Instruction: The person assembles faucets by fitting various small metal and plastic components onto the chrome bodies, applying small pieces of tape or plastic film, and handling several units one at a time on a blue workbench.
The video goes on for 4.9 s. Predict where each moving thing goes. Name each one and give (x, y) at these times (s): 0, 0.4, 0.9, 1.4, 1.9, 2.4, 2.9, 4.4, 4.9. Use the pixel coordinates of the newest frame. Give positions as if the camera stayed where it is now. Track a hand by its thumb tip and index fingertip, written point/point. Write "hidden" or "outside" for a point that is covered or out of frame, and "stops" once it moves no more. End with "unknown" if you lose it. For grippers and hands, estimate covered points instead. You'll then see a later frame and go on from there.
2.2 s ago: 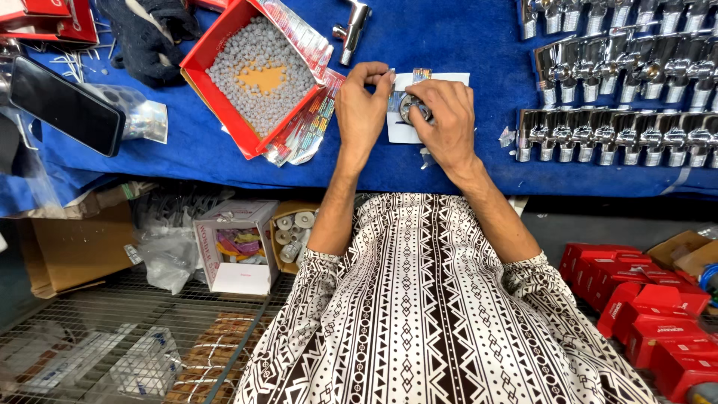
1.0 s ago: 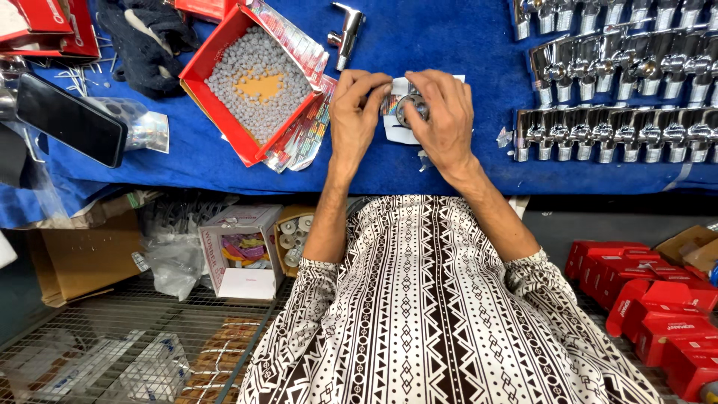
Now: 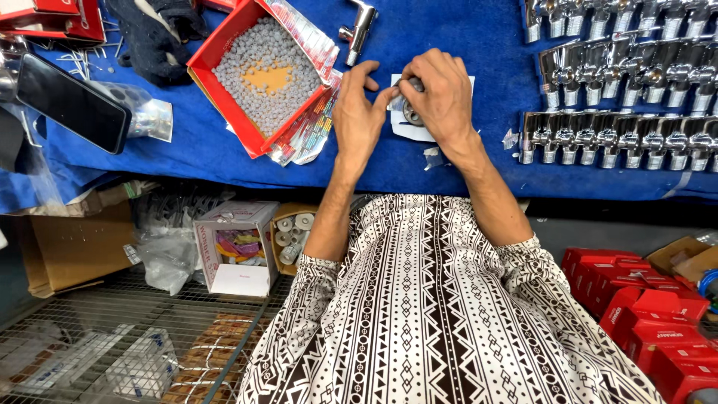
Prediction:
chrome faucet: (359, 31) (359, 31) (359, 31) (435, 85) (481, 139) (472, 144) (466, 136) (444, 112) (445, 110)
small holographic sticker: hidden hidden (471, 74) (537, 59) (530, 50) (539, 58) (542, 61) (442, 119) (438, 118)
left hand: (394, 89)/(375, 61) (398, 102)/(375, 60) (369, 73)/(345, 49) (413, 116)/(423, 110) (461, 174)/(468, 163) (453, 172)/(479, 168) (453, 167)/(471, 151) (440, 146)/(441, 123) (434, 140)/(448, 125)
right hand: (404, 80)/(409, 78) (398, 79)/(404, 74) (483, 84)/(488, 75) (518, 104)/(550, 65) (500, 107)/(543, 69) (501, 113)/(554, 77) (516, 109)/(552, 72) (459, 141)/(464, 115) (453, 151)/(459, 118)

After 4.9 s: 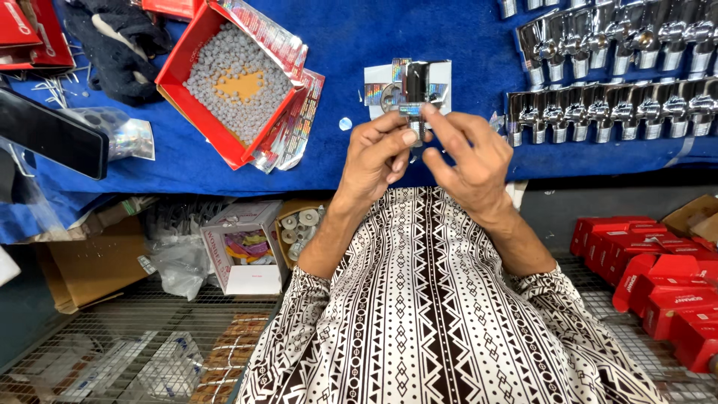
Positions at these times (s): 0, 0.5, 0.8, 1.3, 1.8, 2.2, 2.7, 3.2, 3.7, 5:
chrome faucet: (416, 101) (417, 102) (422, 100) (432, 103) (435, 133) (436, 127) (456, 140) (441, 143) hidden hidden
small holographic sticker: (411, 110) (413, 111) (419, 115) (428, 122) hidden hidden hidden hidden hidden hidden
left hand: (410, 133)/(423, 115) (412, 136)/(426, 116) (419, 140)/(425, 117) (427, 148)/(425, 118) (420, 138)/(423, 111) (424, 146)/(421, 121) (431, 156)/(438, 133) (428, 159)/(433, 133) outside unknown
right hand: (431, 142)/(429, 108) (432, 139)/(433, 114) (430, 136)/(436, 113) (445, 137)/(455, 110) (439, 154)/(451, 118) (445, 147)/(462, 107) (468, 145)/(469, 127) (445, 136)/(444, 103) (489, 399)/(498, 392) (453, 118)/(453, 121)

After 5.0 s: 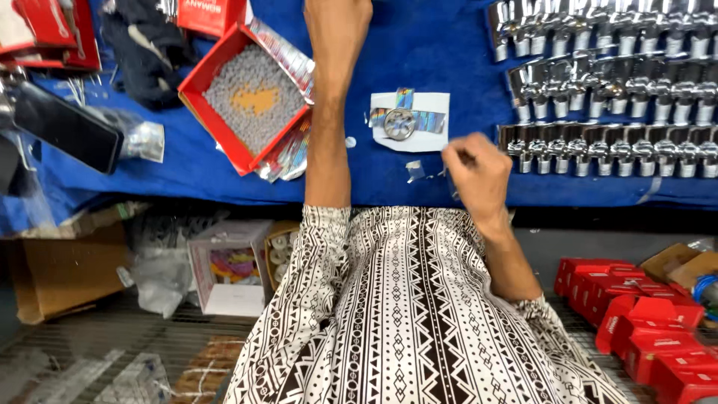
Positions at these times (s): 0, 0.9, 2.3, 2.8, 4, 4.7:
round metal threading die: (399, 125) (399, 125) (390, 125) (346, 118) stops
white sheet of holographic stickers: (415, 121) (406, 129) (410, 131) (446, 99) (425, 136) (428, 147)
right hand: (450, 146)/(450, 148) (404, 101)/(408, 94) (395, 100)/(397, 97) (456, 86)/(454, 80) (427, 129)/(438, 117) (440, 134)/(445, 122)

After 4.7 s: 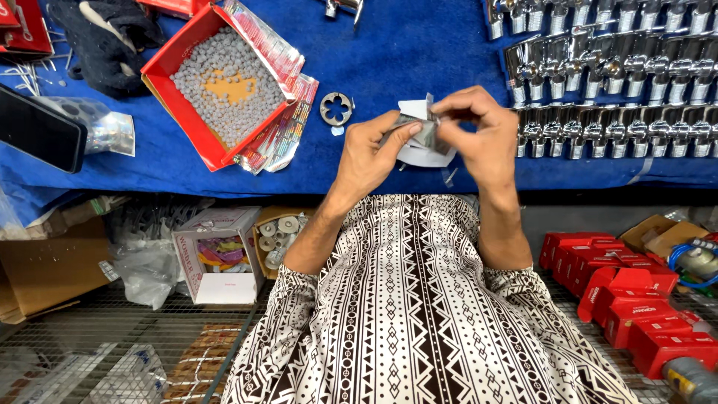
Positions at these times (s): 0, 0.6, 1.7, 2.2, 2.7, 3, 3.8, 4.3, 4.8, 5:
right hand: (436, 120)/(441, 108) (424, 130)/(425, 123) (438, 125)/(440, 118) (438, 124)/(441, 116) (432, 125)/(439, 122) (442, 122)/(441, 113) (433, 132)/(435, 126) (434, 134)/(439, 123) (436, 127)/(438, 122) (441, 120)/(446, 116)

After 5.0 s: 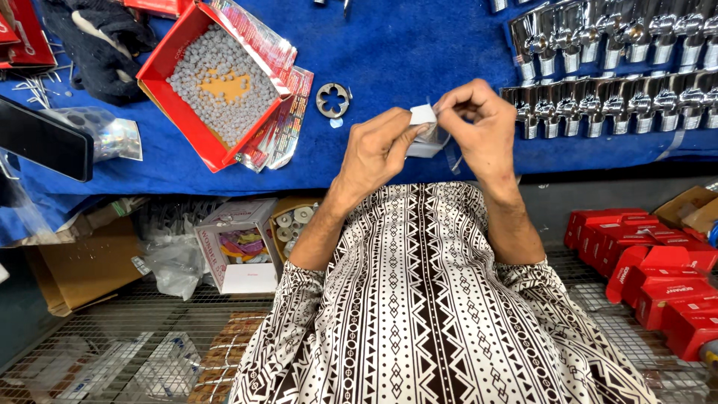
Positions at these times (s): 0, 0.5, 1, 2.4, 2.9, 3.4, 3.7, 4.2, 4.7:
white sheet of holographic stickers: (427, 130) (442, 106) (439, 103) (427, 126) (428, 122) (423, 118) (424, 116) hidden hidden
small holographic sticker: hidden (378, 156) (366, 161) (352, 176) (349, 169) (348, 169) (370, 176) (412, 174) (424, 154)
small holographic sticker: hidden hidden hidden hidden hidden hidden (487, 85) (389, 152) (390, 164)
left hand: (418, 126)/(414, 123) (436, 112)/(429, 108) (432, 107)/(425, 102) (426, 136)/(423, 107) (425, 127)/(415, 95) (420, 124)/(409, 94) (421, 123)/(423, 98) (436, 155)/(446, 135) (453, 124)/(447, 128)
right hand: (442, 107)/(447, 103) (397, 153)/(397, 153) (393, 181)/(380, 166) (445, 116)/(445, 112) (454, 103)/(455, 101) (443, 109)/(445, 101) (497, 78)/(501, 80) (418, 166)/(392, 155) (427, 185)/(390, 170)

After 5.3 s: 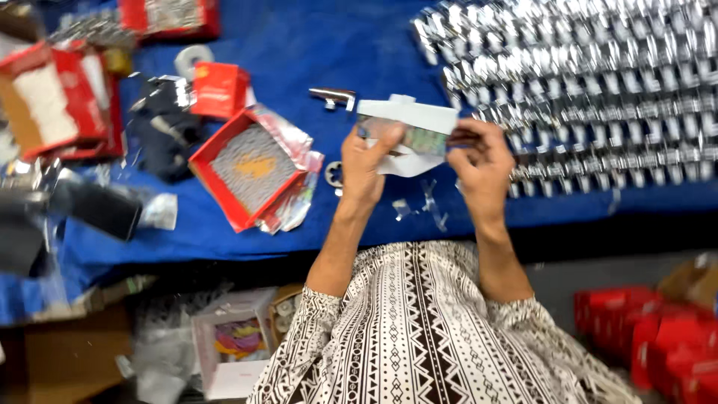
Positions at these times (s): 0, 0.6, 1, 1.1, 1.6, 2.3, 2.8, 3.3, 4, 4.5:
white sheet of holographic stickers: (408, 135) (394, 177) (388, 196) (386, 197) (384, 201) (385, 197) (383, 203) (378, 207) (394, 188) (382, 158)
small holographic sticker: (341, 226) (253, 235) (88, 219) (95, 225) (102, 207) (114, 208) (111, 215) (312, 277) (340, 232) (318, 220)
small holographic sticker: hidden hidden (101, 203) (106, 208) (122, 192) (132, 196) (130, 200) (291, 257) (326, 217) hidden
left hand: (397, 133)/(390, 113) (256, 170)/(237, 153) (96, 194)/(83, 211) (100, 192)/(87, 213) (128, 187)/(100, 209) (135, 191)/(106, 214) (122, 198)/(89, 217) (320, 223)/(310, 204) (357, 203)/(356, 181) (352, 178)/(351, 167)
right hand: (452, 149)/(464, 123) (415, 162)/(412, 152) (406, 175)/(404, 167) (403, 177)/(401, 168) (397, 181)/(395, 172) (397, 178)/(394, 168) (395, 182)/(391, 173) (417, 171)/(412, 161) (424, 161)/(416, 151) (404, 157)/(422, 127)

